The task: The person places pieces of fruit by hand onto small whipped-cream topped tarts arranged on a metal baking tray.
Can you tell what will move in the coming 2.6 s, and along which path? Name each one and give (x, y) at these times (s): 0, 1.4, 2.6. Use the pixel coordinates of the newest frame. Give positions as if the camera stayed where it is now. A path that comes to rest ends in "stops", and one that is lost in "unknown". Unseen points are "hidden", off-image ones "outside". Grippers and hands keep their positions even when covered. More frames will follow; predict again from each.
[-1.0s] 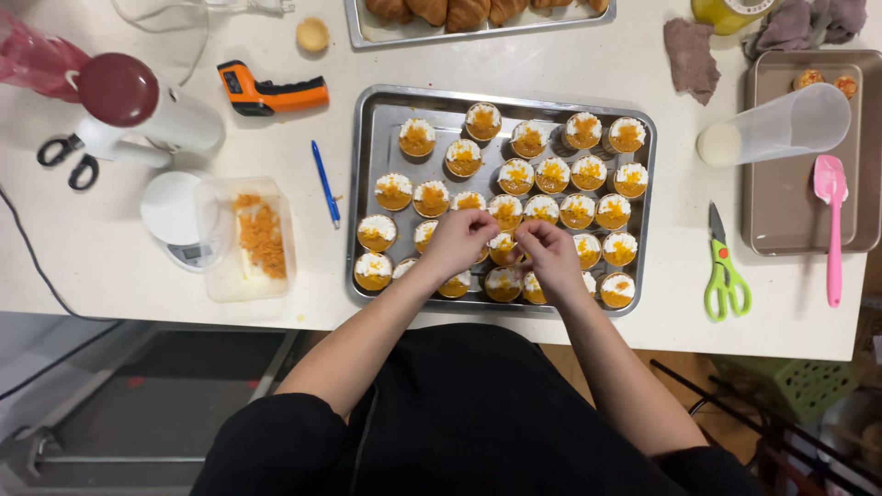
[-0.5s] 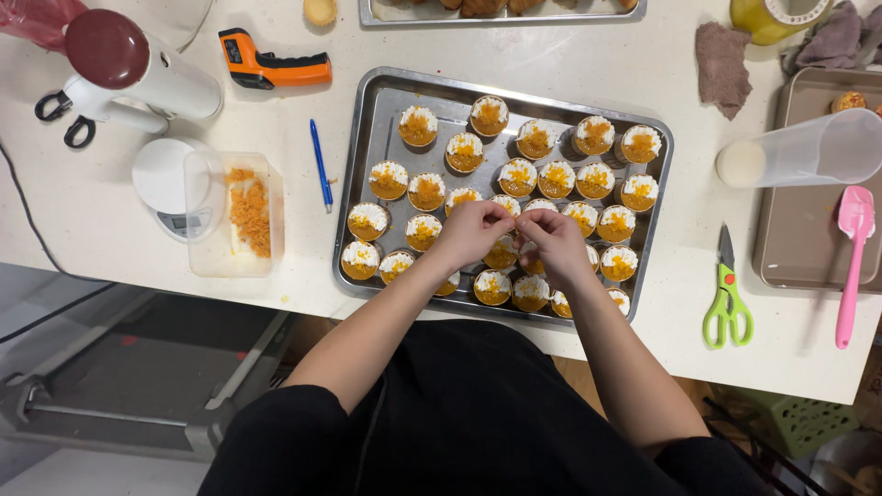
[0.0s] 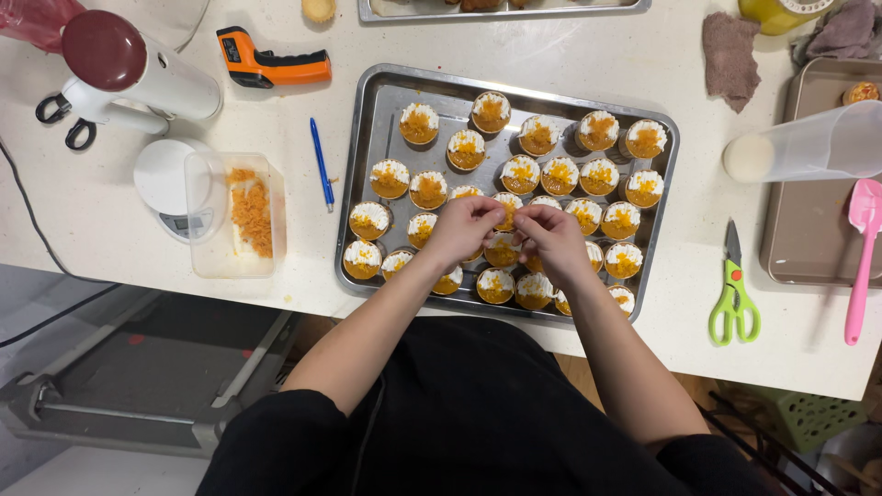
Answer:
small orange topping piece: (510, 216) (513, 223) (519, 233)

